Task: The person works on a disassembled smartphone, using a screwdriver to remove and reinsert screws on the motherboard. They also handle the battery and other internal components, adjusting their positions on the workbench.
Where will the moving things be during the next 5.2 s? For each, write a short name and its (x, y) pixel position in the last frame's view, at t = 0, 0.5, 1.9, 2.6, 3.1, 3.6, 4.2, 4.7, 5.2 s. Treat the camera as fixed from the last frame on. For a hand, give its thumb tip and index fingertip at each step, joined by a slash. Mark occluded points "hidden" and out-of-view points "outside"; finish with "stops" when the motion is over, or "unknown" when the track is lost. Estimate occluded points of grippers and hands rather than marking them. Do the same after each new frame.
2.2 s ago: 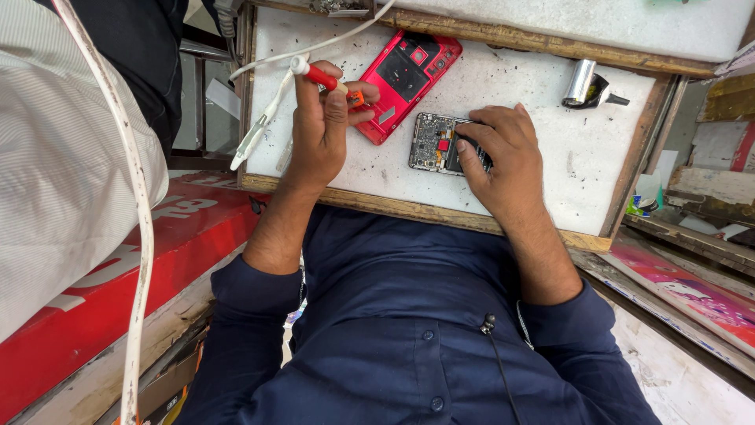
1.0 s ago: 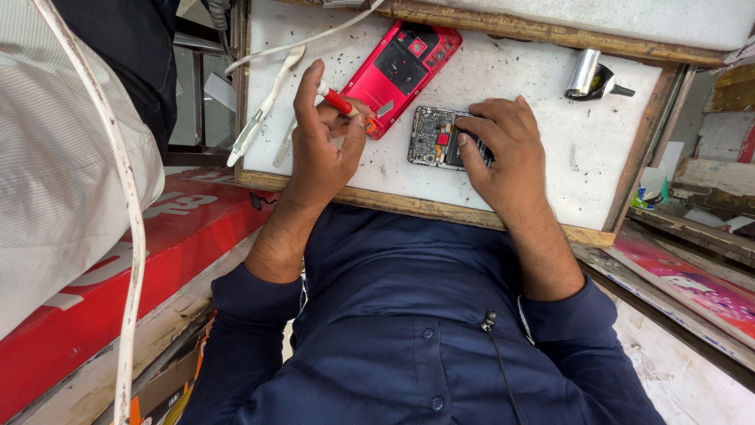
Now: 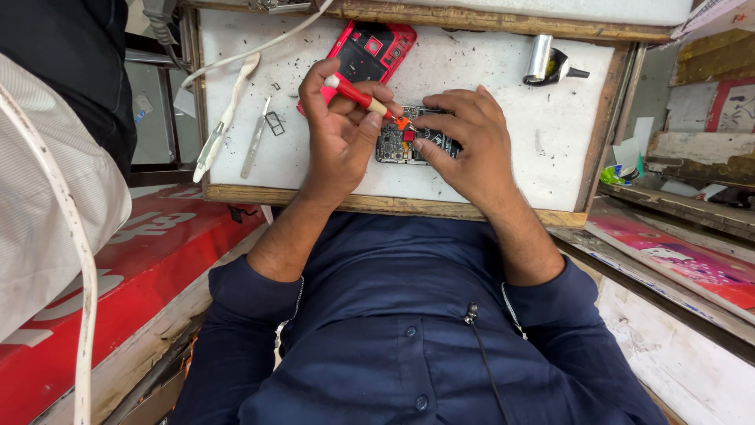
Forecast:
red precision screwdriver: (368, 103) (376, 111) (396, 96) hidden hidden hidden hidden hidden hidden
left hand: (378, 115)/(339, 61) (388, 123)/(352, 75) (410, 107)/(395, 66) (423, 102)/(447, 79) (443, 100)/(440, 56) (430, 109)/(452, 75) (430, 102)/(454, 74) (423, 106)/(445, 79) (432, 104)/(451, 75)
right hand: (418, 146)/(420, 125) (421, 140)/(426, 132) (426, 129)/(427, 112) (428, 128)/(430, 110) stops

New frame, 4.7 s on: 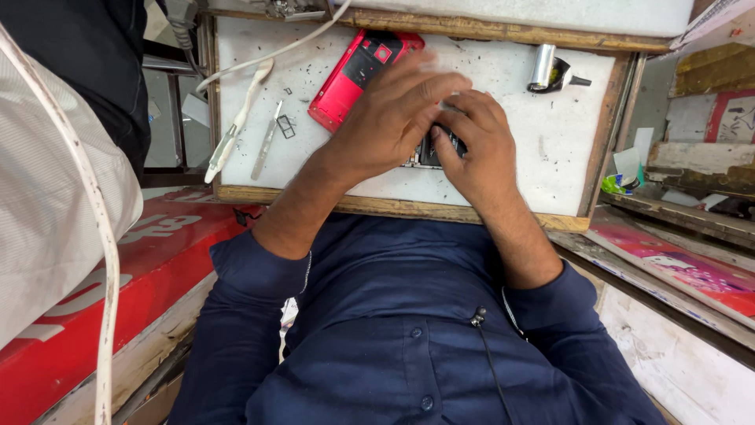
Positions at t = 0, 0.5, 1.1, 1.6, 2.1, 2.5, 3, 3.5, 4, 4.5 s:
red precision screwdriver: hidden hidden hidden (380, 88) (356, 134) (358, 134) (360, 132) (344, 128) (311, 114) (307, 117)
left hand: (430, 112)/(452, 85) (439, 110)/(458, 82) (441, 105)/(459, 78) (392, 93)/(378, 49) (365, 135)/(341, 100) (369, 136)/(346, 101) (370, 135)/(349, 99) (355, 131)/(317, 89) (330, 117)/(274, 84) (323, 115)/(281, 91)
right hand: (436, 132)/(438, 116) (437, 132)/(439, 114) (439, 132)/(438, 114) (438, 137)/(432, 119) (434, 166)/(429, 120) (428, 178)/(426, 129) (429, 176)/(425, 120) (433, 176)/(425, 119) (424, 163)/(431, 116) (423, 164)/(421, 137)

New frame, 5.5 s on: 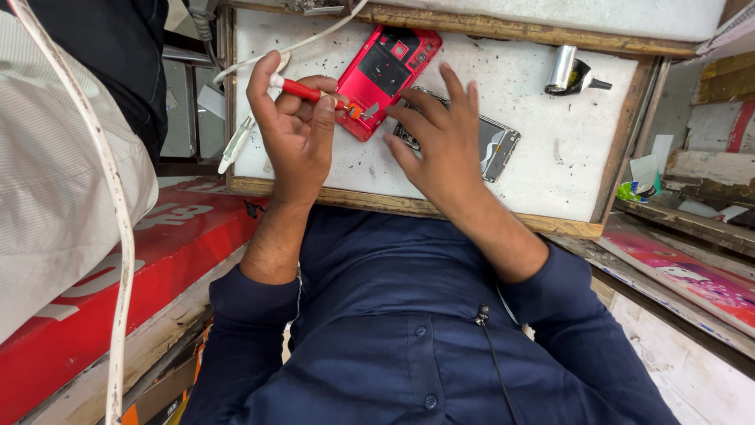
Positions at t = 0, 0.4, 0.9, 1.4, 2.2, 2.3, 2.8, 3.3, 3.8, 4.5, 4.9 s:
red precision screwdriver: (316, 97) (307, 97) (301, 99) (307, 104) (333, 122) (337, 126) (371, 136) (387, 138) (386, 138) hidden hidden
left hand: (330, 100)/(279, 62) (320, 100)/(267, 62) (313, 100)/(261, 64) (318, 108)/(268, 72) (347, 125)/(307, 93) (352, 126)/(315, 94) (390, 138)/(357, 111) (402, 138)/(378, 118) (402, 139)/(378, 119) (418, 143)/(430, 121) (414, 145)/(436, 126)
right hand: (391, 140)/(391, 112) (363, 127)/(368, 114) (362, 123)/(362, 110) (365, 129)/(366, 120) (372, 133)/(380, 128) (373, 133)/(383, 128) (476, 138)/(478, 128) (504, 134)/(500, 132) stops

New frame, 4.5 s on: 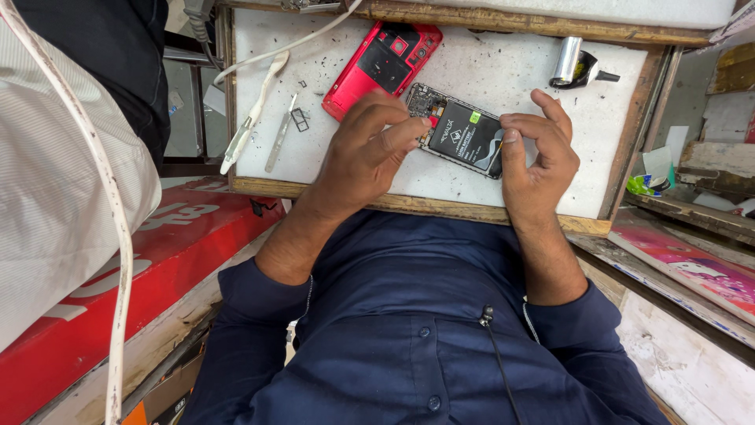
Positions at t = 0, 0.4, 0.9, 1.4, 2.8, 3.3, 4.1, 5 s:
left hand: (420, 141)/(432, 120) (416, 144)/(438, 124) (413, 134)/(388, 105) (415, 136)/(401, 107) (429, 139)/(403, 96) (428, 145)/(433, 124) (418, 135)/(401, 105) (413, 151)/(432, 144)
right hand: (508, 128)/(505, 127) (506, 132)/(502, 130) (503, 132)/(500, 130) (502, 132)/(499, 130) (502, 131)/(498, 131) (501, 131)/(498, 129) (502, 132)/(497, 130) (494, 132)/(490, 131)

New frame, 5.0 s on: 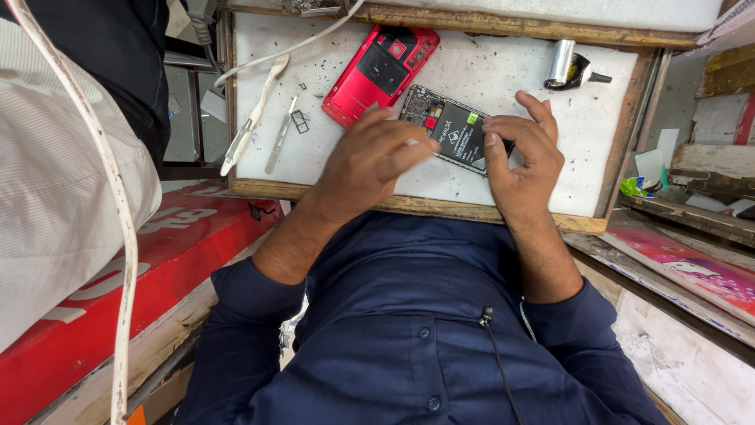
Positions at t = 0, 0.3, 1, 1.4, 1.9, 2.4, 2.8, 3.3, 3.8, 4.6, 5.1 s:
red precision screwdriver: hidden (420, 152) hidden hidden hidden hidden hidden hidden hidden (311, 116) (305, 132)
left hand: (412, 151)/(432, 143) (413, 161)/(433, 155) (419, 140)/(440, 126) (414, 143)/(437, 121) (418, 148)/(445, 129) (414, 149)/(438, 127) (420, 143)/(441, 129) (420, 135)/(440, 115) (418, 139)/(436, 125) (316, 116)/(286, 80) (308, 131)/(274, 96)
right hand: (491, 132)/(486, 132) (487, 136)/(483, 135) (454, 149)/(454, 146) (455, 150)/(454, 145) (454, 149)/(453, 146) (444, 150)/(442, 138) (443, 150)/(441, 140) (443, 151)/(440, 140) (443, 150)/(440, 140) (457, 156)/(456, 138) (448, 137)/(435, 100)

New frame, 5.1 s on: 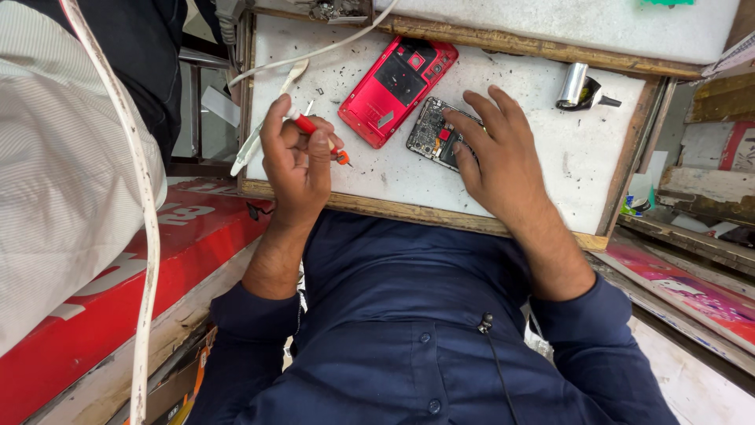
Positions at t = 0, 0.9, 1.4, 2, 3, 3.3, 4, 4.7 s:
red precision screwdriver: (319, 136) (334, 118) (340, 111) (328, 104) (328, 92) (344, 112) (382, 109) (416, 96)
left hand: (322, 135)/(290, 99) (348, 124)/(299, 84) (353, 116)/(309, 75) (345, 110)/(296, 70) (326, 97)/(333, 87) (353, 113)/(336, 98) (397, 111)/(351, 60) (445, 108)/(407, 55)
right hand: (459, 148)/(449, 112) (453, 132)/(445, 116) (447, 140)/(449, 132) (436, 182)/(431, 167) (430, 188)/(426, 175) stops

